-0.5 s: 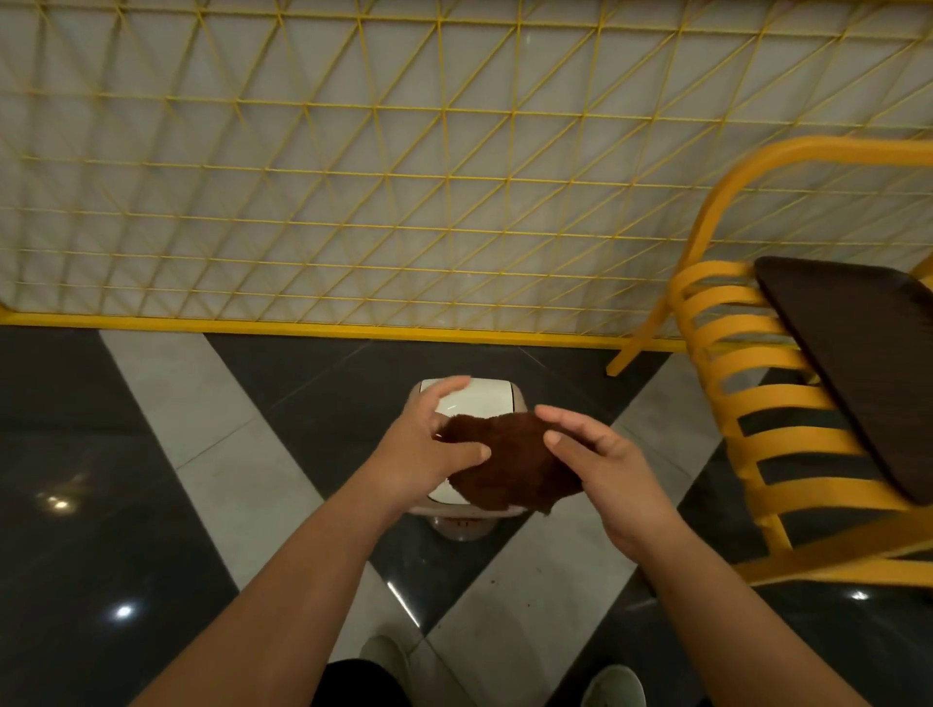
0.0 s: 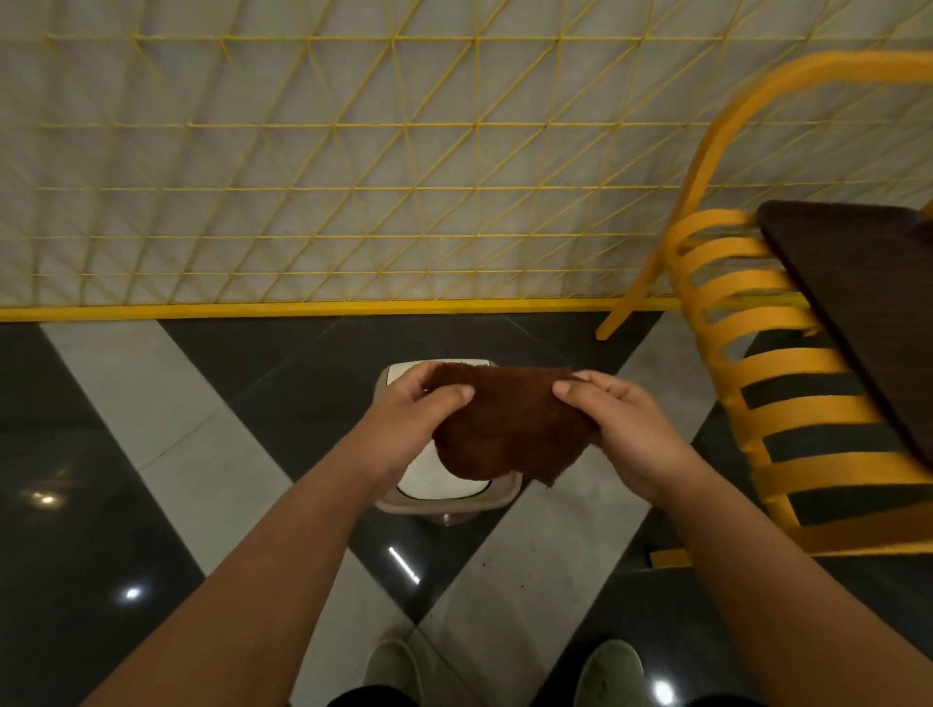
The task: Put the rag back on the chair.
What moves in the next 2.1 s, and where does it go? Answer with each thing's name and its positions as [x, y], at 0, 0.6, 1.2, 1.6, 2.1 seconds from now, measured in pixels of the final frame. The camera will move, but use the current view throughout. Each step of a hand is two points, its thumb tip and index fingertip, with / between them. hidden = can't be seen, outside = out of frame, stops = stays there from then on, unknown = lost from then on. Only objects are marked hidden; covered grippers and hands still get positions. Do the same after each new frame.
brown rag: [513, 421] [618, 354] [925, 294] [903, 340] [881, 335]
left hand: [469, 383]/[476, 370] [593, 334]/[576, 287] [899, 265]/[896, 238] [894, 349]/[890, 315] [925, 362]/[884, 322]
right hand: [550, 382]/[534, 386] [643, 334]/[713, 298] outside outside [894, 350]/[905, 317]

